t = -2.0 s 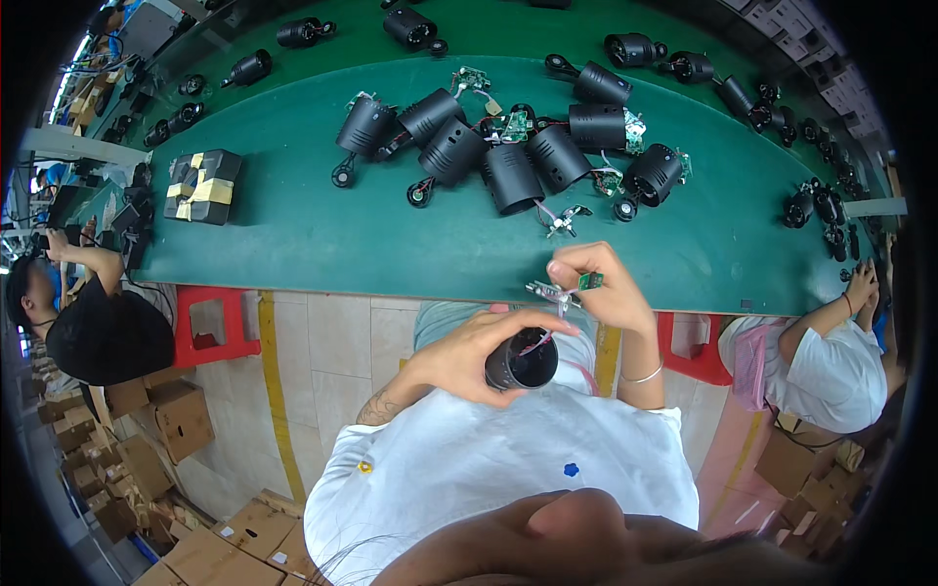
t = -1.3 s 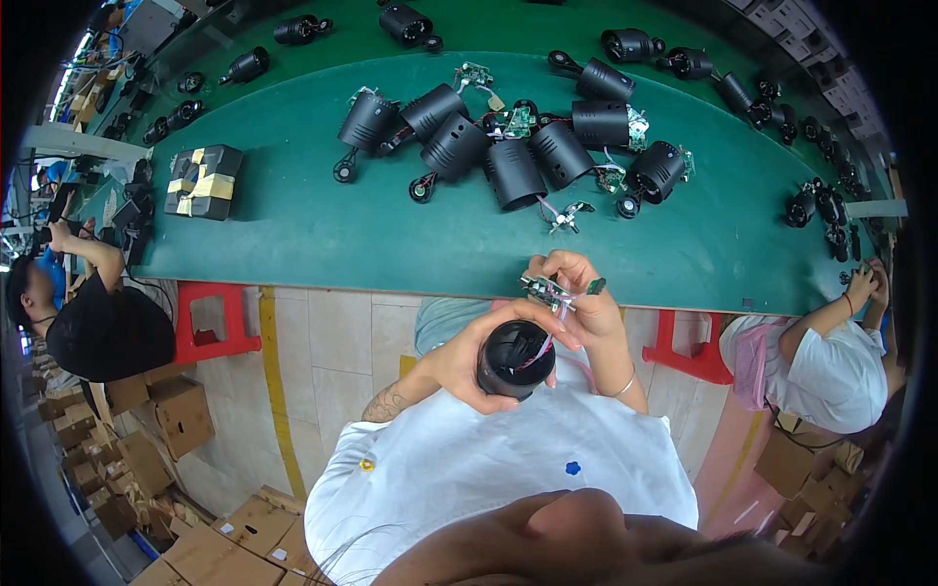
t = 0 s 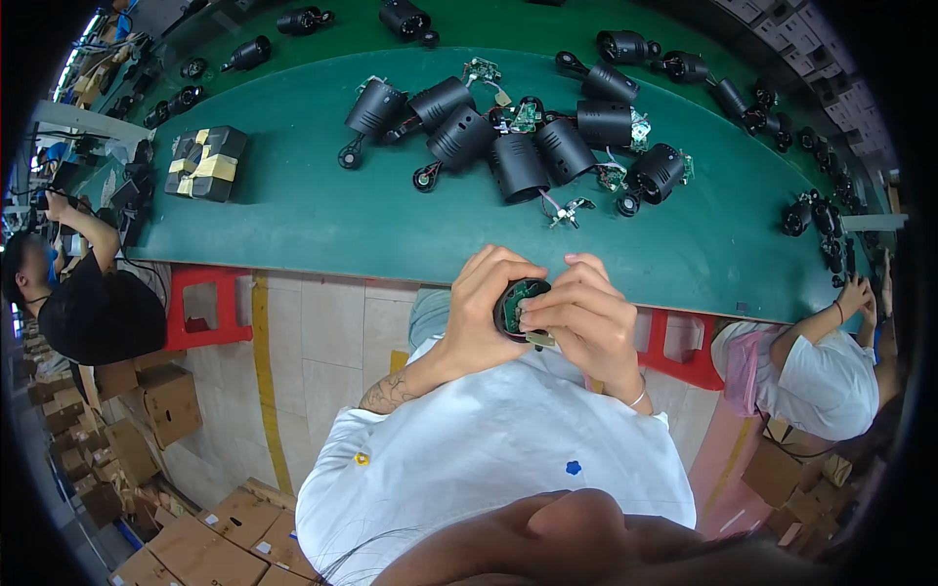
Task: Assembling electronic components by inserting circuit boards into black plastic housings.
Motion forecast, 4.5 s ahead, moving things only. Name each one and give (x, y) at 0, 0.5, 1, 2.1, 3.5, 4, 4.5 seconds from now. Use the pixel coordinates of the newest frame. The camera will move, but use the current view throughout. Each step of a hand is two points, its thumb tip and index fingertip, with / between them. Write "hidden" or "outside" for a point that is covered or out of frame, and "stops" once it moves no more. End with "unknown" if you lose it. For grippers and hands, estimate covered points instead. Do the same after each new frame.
black cylindrical housing with wired circuit boards: (523, 309) (520, 302) (514, 307) (515, 305) (507, 286) (523, 295) (511, 300)
left hand: (536, 315)/(542, 276) (530, 307)/(538, 273) (522, 318)/(532, 284) (522, 320)/(528, 273) (538, 313)/(492, 205) (542, 328)/(521, 222) (541, 315)/(524, 260)
right hand: (534, 319)/(528, 323) (529, 307)/(521, 312) (524, 316)/(517, 319) (524, 308)/(520, 292) (529, 314)/(524, 287) (524, 306)/(525, 290) (517, 306)/(525, 291)

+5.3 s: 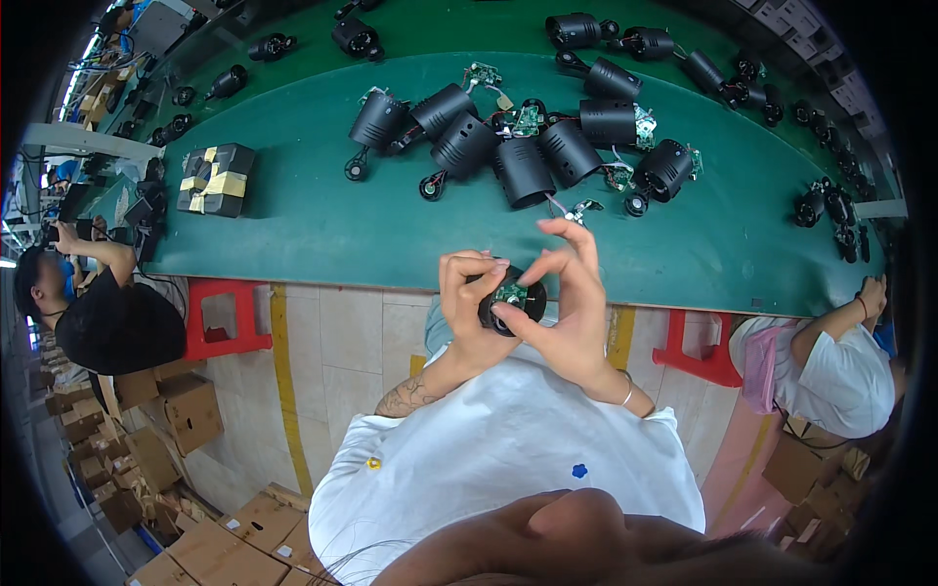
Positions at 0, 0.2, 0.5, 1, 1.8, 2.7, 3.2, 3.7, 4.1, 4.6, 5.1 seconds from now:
black cylindrical housing with wired circuit boards: (511, 302) (515, 302) (519, 307) (523, 302) (527, 295) (700, 85) (697, 51) (692, 17) stops
black cylindrical housing with wired circuit boards: (648, 42) (648, 42) (648, 42) (648, 42) (648, 42) (648, 42) (648, 42) (656, 13) (550, 310) (519, 312) (527, 257)
left hand: (530, 291)/(508, 271) (536, 294)/(513, 275) (541, 298)/(522, 278) (537, 299)/(533, 272) (531, 296)/(526, 266) (530, 255)/(498, 214) (519, 248)/(502, 227) (521, 246)/(507, 227) (529, 298)/(521, 228) (539, 344)/(526, 251) (527, 292)/(464, 211)
right hand: (506, 306)/(521, 271) (499, 310)/(512, 242) (503, 320)/(521, 237) (512, 329)/(518, 238) (527, 300)/(552, 244) (676, 101)/(687, 68) (662, 22)/(683, 28) (648, 40)/(635, 3) (573, 275)/(537, 265) (570, 286)/(554, 237) (536, 285)/(529, 222)

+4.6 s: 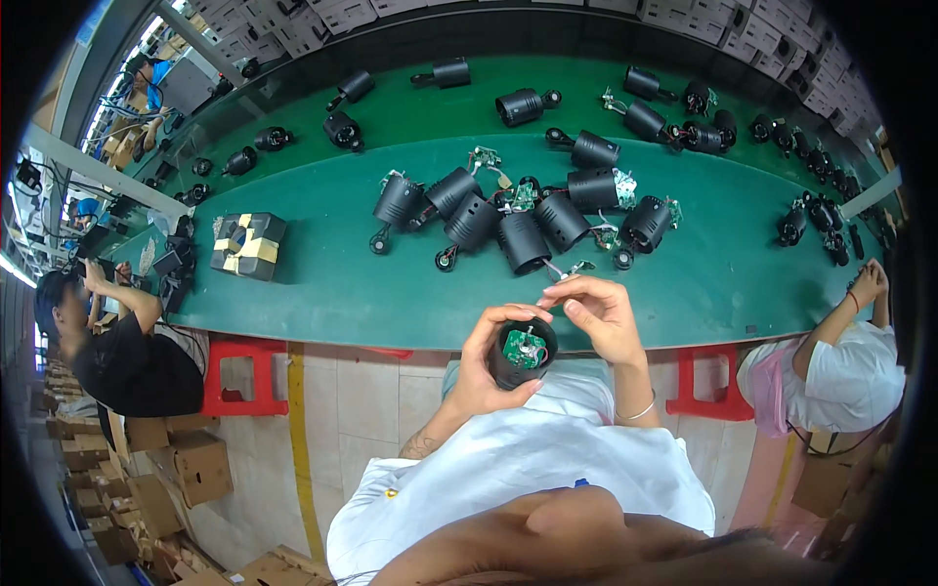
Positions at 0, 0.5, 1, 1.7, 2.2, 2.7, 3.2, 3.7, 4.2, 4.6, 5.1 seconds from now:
black cylindrical housing with wired circuit boards: (522, 353) (522, 305) (476, 113) (490, 135) stops
black cylindrical housing with wired circuit boards: (645, 120) (645, 120) (645, 120) (620, 106) (527, 351) (532, 394) (527, 382) (528, 392) (526, 382) (518, 381) (536, 372)
left hand: (543, 385)/(526, 306) (530, 344)/(473, 277) (479, 294)/(464, 283) (484, 304)/(471, 287) (529, 347)/(539, 307) (534, 348)/(567, 383) (524, 354)/(543, 337) (533, 367)/(554, 312) (543, 420)/(547, 345) (527, 417)/(552, 348) (506, 369)/(557, 326)
right hand: (565, 332)/(549, 293) (536, 334)/(526, 282) (483, 107)/(495, 88) (610, 129)/(624, 95) (568, 307)/(561, 276) (559, 317)/(554, 308) (552, 314)/(559, 308) (545, 325)/(552, 322) (559, 327)/(579, 332) (548, 310)/(557, 321) (580, 330)/(592, 317)

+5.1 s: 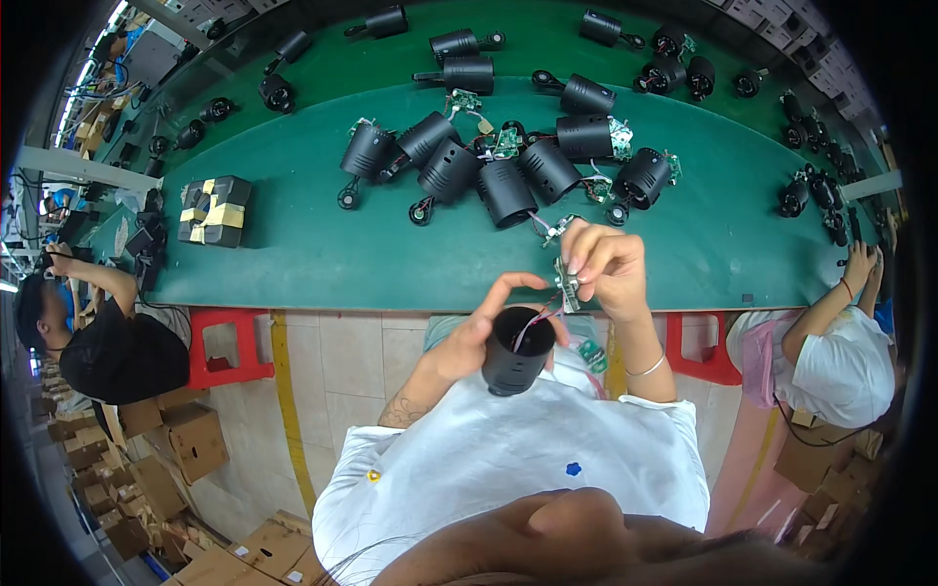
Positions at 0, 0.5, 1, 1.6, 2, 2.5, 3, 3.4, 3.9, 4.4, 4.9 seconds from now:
black cylindrical housing with wired circuit boards: (517, 349) (507, 345) (532, 318) (523, 316) (523, 314) (516, 313) (517, 312) (514, 313) (502, 290) (518, 302) (512, 307)
left hand: (485, 339)/(542, 286) (495, 387)/(550, 311) (552, 342)/(543, 295) (550, 316)/(532, 282) (544, 325)/(530, 287) (534, 328)/(518, 282) (530, 326)/(505, 262) (536, 335)/(506, 257) (537, 306)/(494, 245) (539, 304)/(526, 270) (544, 318)/(525, 273)
right hand: (568, 294)/(583, 281) (561, 319)/(572, 307) (550, 303)/(555, 299) (534, 322)/(528, 326) (533, 326)/(525, 319) (516, 311)/(522, 289) (513, 322)/(511, 283) (512, 323)/(513, 286) (518, 328)/(524, 300) (527, 302)/(526, 284) (519, 311)/(519, 301)

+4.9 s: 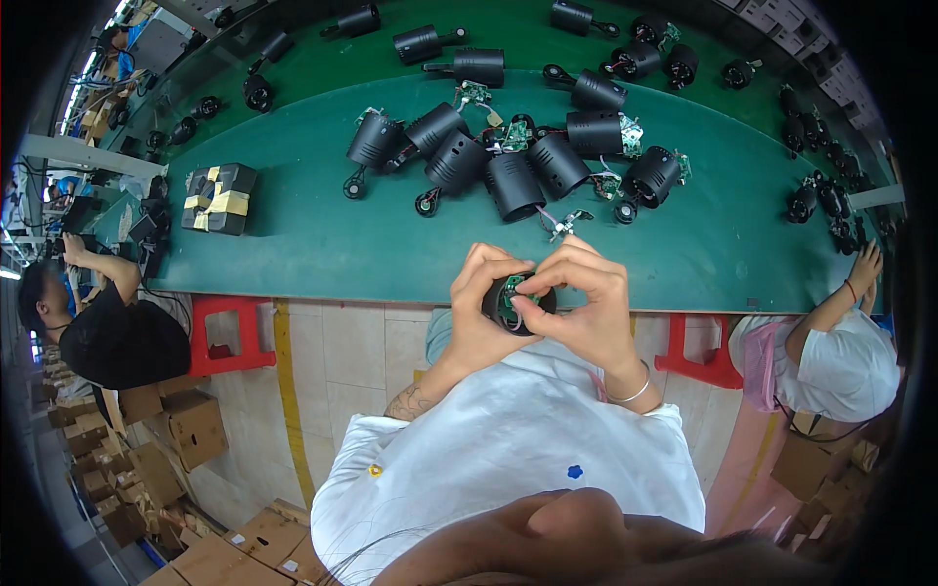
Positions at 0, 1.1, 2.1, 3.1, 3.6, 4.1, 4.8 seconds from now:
black cylindrical housing with wired circuit boards: (517, 302) (516, 299) (510, 292) (681, 46) (657, 51) stops
black cylindrical housing with wired circuit boards: (649, 29) (649, 29) (649, 29) (649, 29) outside (503, 306) (524, 354)
left hand: (549, 314)/(531, 268) (531, 289)/(514, 269) (537, 296)/(510, 258) (497, 256)/(483, 241) (496, 253)/(484, 239) (515, 310)/(506, 254) (525, 402)/(554, 334)
right hand: (524, 305)/(525, 296) (503, 298)/(516, 243) (511, 312)/(519, 230) (654, 38)/(661, 18) (624, 4)/outside (532, 326)/(523, 264) (550, 285)/(545, 266)

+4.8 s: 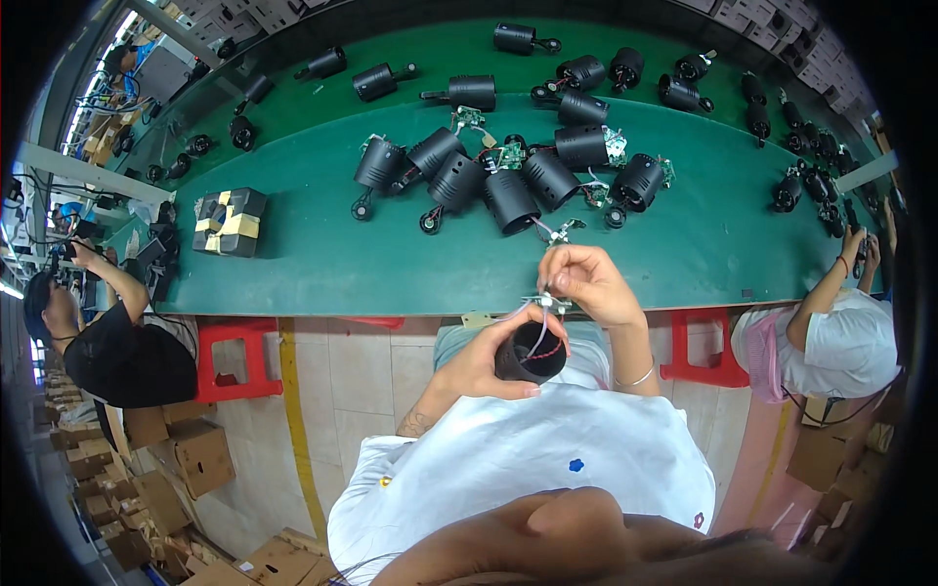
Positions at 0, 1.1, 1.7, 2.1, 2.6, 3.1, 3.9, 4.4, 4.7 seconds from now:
black cylindrical housing with wired circuit boards: (529, 355) (523, 354) (525, 332) (528, 329) (526, 319) (522, 308) stops
left hand: (533, 396)/(555, 330) (533, 390)/(556, 338) (539, 359)/(533, 269) (548, 353)/(529, 264) (540, 360)/(536, 279) (546, 345)/(536, 283) (543, 321)/(535, 290) stops
right hand: (549, 287)/(543, 269) (546, 294)/(539, 254) (555, 278)/(559, 264) (563, 282)/(573, 268) (550, 306)/(559, 301) (546, 309)/(549, 307) (536, 322)/(523, 320) (541, 313)/(525, 311) (543, 315)/(528, 309)

